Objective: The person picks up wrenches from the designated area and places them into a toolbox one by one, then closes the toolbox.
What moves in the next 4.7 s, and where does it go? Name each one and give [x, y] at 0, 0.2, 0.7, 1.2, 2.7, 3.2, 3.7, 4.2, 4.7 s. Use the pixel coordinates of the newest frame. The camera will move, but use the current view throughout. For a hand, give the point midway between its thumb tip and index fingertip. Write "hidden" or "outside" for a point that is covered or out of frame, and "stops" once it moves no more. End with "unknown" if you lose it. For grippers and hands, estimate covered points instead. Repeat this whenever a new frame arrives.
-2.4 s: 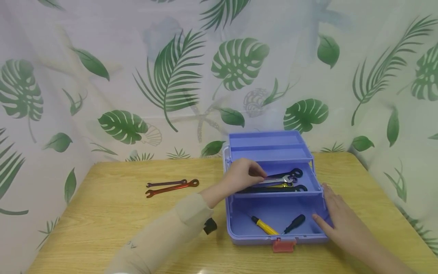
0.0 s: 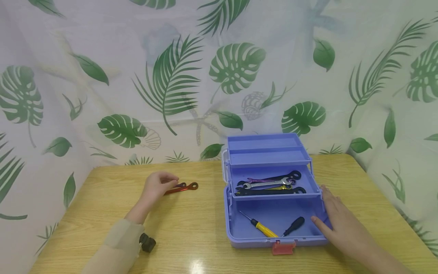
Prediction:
red wrench: [174, 190] [174, 190] [174, 190] [173, 191] [174, 191] [177, 193] [178, 192] [182, 187] [190, 181]
left hand: [188, 177] [186, 179] [182, 183] [182, 185] [183, 188] [186, 191] [187, 191] [190, 186] [196, 181]

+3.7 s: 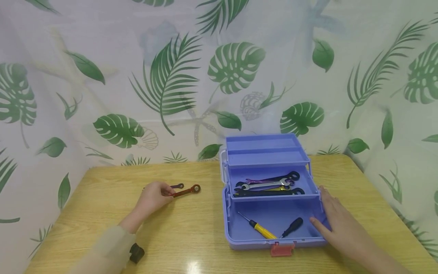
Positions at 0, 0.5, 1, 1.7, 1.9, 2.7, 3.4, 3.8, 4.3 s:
red wrench: [176, 195] [180, 189] [187, 183] [209, 180] [219, 182] [248, 180] [266, 184] [269, 184] [271, 186]
left hand: [184, 192] [187, 187] [194, 181] [214, 179] [223, 180] [248, 177] [263, 180] [266, 180] [269, 180]

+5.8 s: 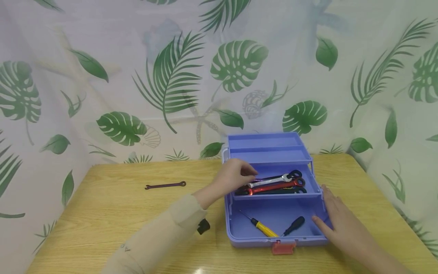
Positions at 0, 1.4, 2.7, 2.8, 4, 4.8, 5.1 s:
left hand: [260, 173] [225, 172] [191, 179] [190, 179] [181, 176] [181, 180] [181, 180]

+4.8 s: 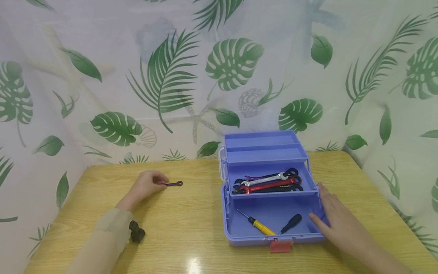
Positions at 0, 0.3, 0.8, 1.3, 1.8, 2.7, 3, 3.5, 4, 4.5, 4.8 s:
small dark purple wrench: [167, 184] [167, 184] [167, 184] [170, 184] [175, 181] [199, 172] [210, 170] [229, 171] [249, 176] [266, 179] [273, 185]
left hand: [178, 180] [178, 180] [179, 181] [181, 181] [184, 178] [206, 169] [216, 169] [232, 168] [251, 171] [265, 177] [271, 179]

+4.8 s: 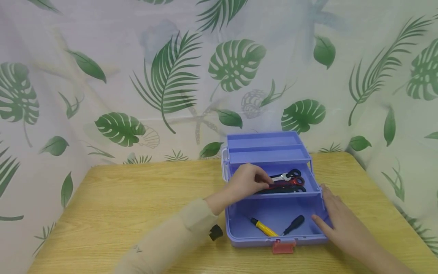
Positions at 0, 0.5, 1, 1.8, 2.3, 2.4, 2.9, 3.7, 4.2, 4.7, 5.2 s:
left hand: [273, 180] [277, 182] [276, 181] [273, 173] [261, 165] [258, 162] [240, 152] [233, 151] [234, 154] [237, 157] [238, 158]
right hand: [314, 194] [314, 194] [314, 194] [314, 194] [316, 185] [315, 182] [311, 165] [305, 153] [302, 154] [303, 153] [307, 156]

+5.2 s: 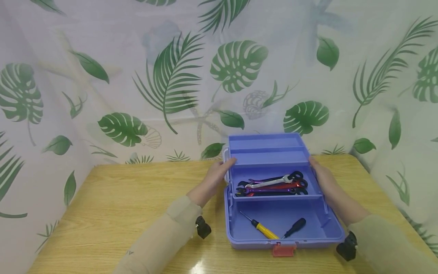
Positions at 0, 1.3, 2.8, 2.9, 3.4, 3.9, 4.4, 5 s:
purple toolbox with white lid: [277, 193] [280, 191] [284, 194] [284, 195] [286, 201] [286, 203] [287, 206] [287, 211]
left hand: [240, 159] [239, 151] [237, 165] [237, 167] [239, 174] [239, 182] [241, 196] [241, 210]
right hand: [310, 158] [313, 155] [331, 159] [331, 160] [334, 175] unknown

